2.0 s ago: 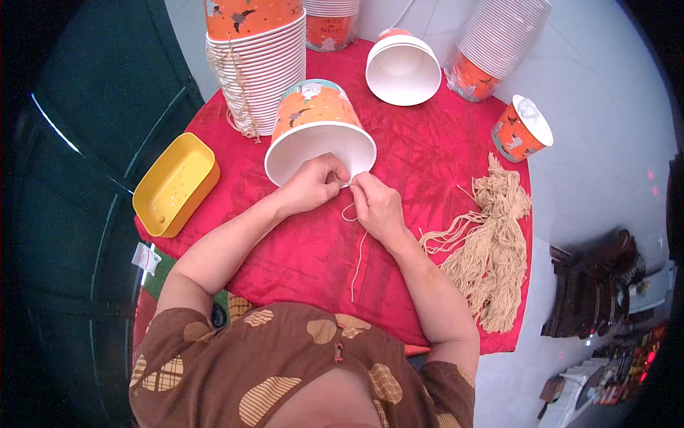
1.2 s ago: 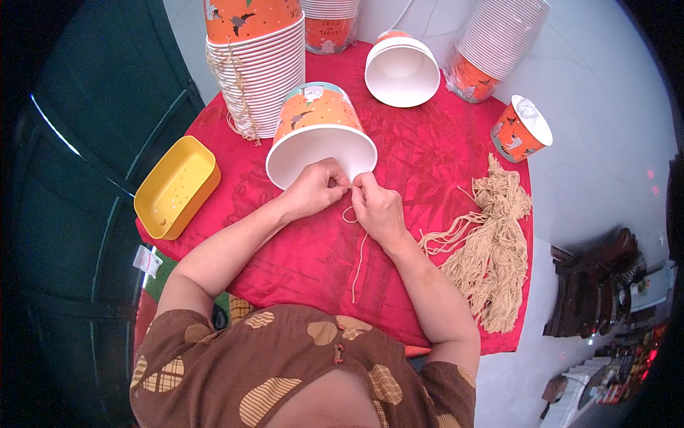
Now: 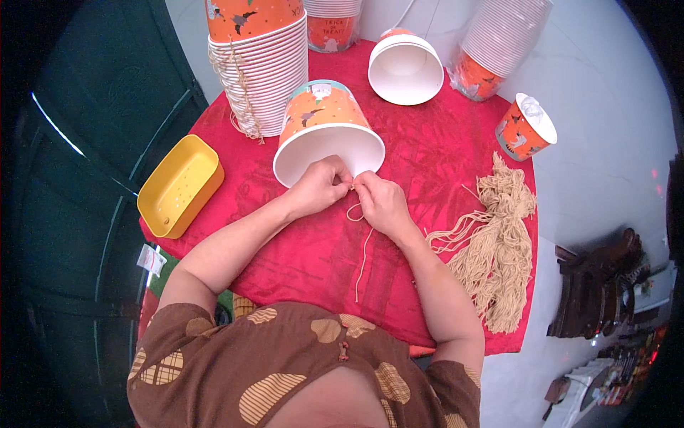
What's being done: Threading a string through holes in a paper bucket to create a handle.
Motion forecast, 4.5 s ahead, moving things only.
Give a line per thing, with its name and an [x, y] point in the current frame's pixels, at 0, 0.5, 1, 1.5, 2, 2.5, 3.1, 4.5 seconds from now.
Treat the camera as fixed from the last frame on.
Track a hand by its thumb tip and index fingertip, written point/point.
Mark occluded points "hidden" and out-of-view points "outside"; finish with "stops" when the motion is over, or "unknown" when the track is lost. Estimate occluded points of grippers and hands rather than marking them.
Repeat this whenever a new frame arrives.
orange Halloween paper bucket: [327, 133] [329, 133] [324, 133] [322, 133] [322, 133] [325, 134] [329, 134] [361, 134]
piece of tan twine: [369, 235] [369, 236] [369, 236] [368, 236] [367, 238] [367, 237] [377, 220] [384, 227]
left hand: [348, 187]/[346, 185] [349, 190]/[345, 189] [343, 185]/[340, 186] [341, 184]/[339, 185] [340, 180]/[338, 182] [344, 181]/[339, 179] [347, 186]/[343, 185] [337, 175]/[343, 181]
right hand: [357, 185]/[360, 184] [356, 185]/[358, 186] [361, 190]/[364, 187] [370, 197]/[366, 192] [369, 199]/[366, 194] [370, 201]/[368, 200] [365, 180]/[370, 189] [374, 146]/[367, 122]

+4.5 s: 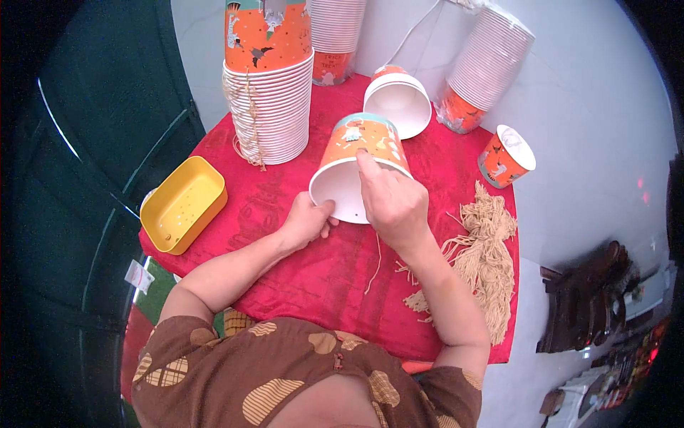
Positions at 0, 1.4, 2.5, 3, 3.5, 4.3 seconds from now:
orange Halloween paper bucket: [357, 166] [337, 143] [325, 142] [336, 156] [344, 161] [345, 163]
piece of tan twine: [378, 248] [361, 219] [353, 219] [335, 220] [336, 226] [334, 226]
left hand: [332, 203]/[337, 208] [328, 188]/[338, 189] [323, 185]/[334, 187] [326, 196]/[338, 213] [327, 202]/[343, 221] [328, 204]/[343, 223]
right hand: [370, 177]/[366, 156] [415, 198]/[411, 192] [411, 197]/[406, 198] [372, 218]/[373, 222] [368, 221]/[372, 225] [366, 222]/[370, 228]

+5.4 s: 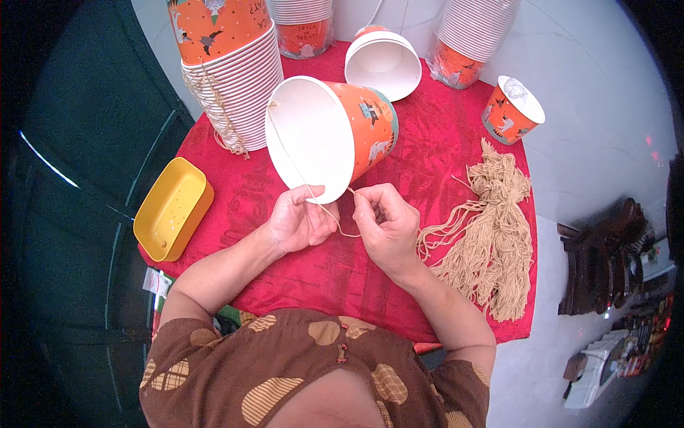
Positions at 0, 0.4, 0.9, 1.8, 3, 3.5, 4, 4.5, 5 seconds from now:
orange Halloween paper bucket: [327, 137] [328, 137] [330, 138] [331, 136] [299, 164] [301, 163] [302, 163] [314, 160] [313, 160]
piece of tan twine: [324, 209] [324, 209] [325, 210] [315, 180] [327, 226] [332, 231] [336, 213] [349, 226] [351, 234]
left hand: [316, 183]/[335, 202] [316, 183]/[336, 203] [317, 184]/[341, 201] [327, 183]/[337, 182] [329, 204]/[331, 197] [336, 201]/[332, 200] [330, 211]/[324, 211] [340, 206]/[339, 212] [341, 217]/[338, 212]
right hand: [359, 199]/[362, 202] [357, 199]/[361, 202] [357, 199]/[360, 201] [362, 185]/[359, 196] [346, 201]/[347, 206] [346, 206]/[343, 204] [356, 192]/[362, 198] [356, 200]/[365, 209] [362, 222]/[369, 230]

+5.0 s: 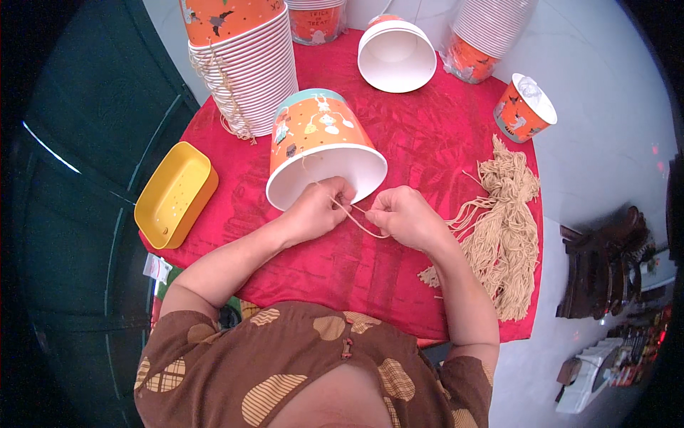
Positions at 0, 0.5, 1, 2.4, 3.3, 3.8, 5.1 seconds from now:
piece of tan twine: [358, 225] [299, 230] [307, 232] [315, 229] [328, 224] [324, 225] [321, 223]
left hand: [348, 207]/[346, 202] [347, 207]/[344, 203] [342, 203]/[343, 205] [340, 200]/[343, 197] [339, 195]/[340, 188] [340, 193]/[339, 189] [337, 196]/[333, 192]
right hand: [370, 214]/[377, 221] [343, 218]/[347, 218] [363, 199]/[364, 187] [358, 194]/[361, 189] [362, 186]/[359, 177] [366, 184]/[357, 173] [358, 198]/[359, 192]

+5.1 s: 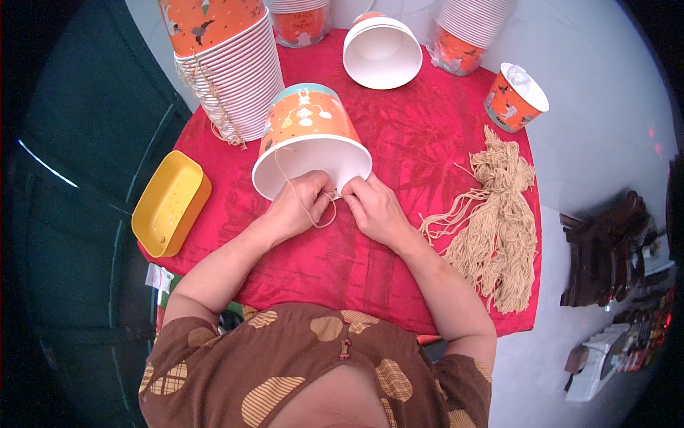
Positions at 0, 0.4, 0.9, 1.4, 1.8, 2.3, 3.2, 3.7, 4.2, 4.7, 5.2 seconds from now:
piece of tan twine: [315, 224] [318, 226] [307, 229] [310, 219] [316, 220] [326, 220] [322, 212] stops
left hand: [329, 196]/[326, 191] [323, 197]/[321, 194] [331, 202]/[323, 201] [334, 192]/[336, 191] [334, 195]/[335, 190] [341, 196]/[338, 191] [335, 186]/[334, 189] [335, 186]/[332, 189] [335, 184]/[334, 189] [337, 178]/[338, 183] [328, 184]/[330, 179]

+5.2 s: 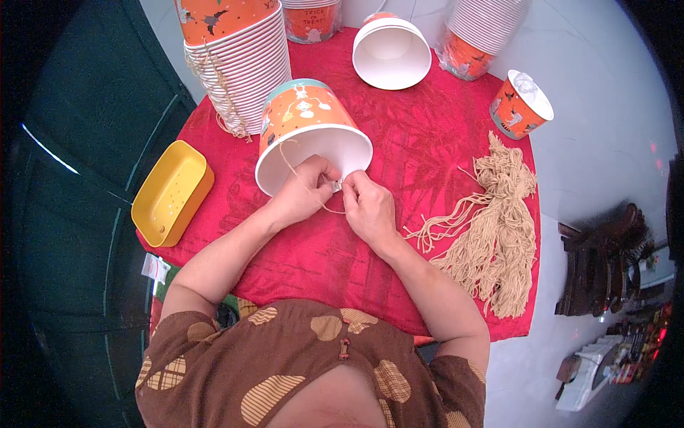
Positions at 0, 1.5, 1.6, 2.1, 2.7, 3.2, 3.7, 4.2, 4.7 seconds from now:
piece of tan twine: [323, 207] [322, 199] [323, 200] [323, 200] [322, 198] [319, 193] [318, 191] [319, 189] [323, 185]
left hand: [331, 180]/[333, 175] [331, 186]/[327, 187] [330, 188]/[328, 188] [333, 187]/[327, 188] [330, 188]/[327, 188] [325, 184]/[323, 186] [325, 181]/[321, 183] [327, 180]/[324, 181] [328, 176]/[325, 176]
right hand: [346, 184]/[351, 185] [342, 192]/[346, 188] [343, 190]/[346, 189] [344, 186]/[344, 185] [345, 187]/[346, 188] [349, 192]/[351, 190] [353, 200]/[351, 191] [348, 207]/[348, 199] [348, 207]/[347, 202]

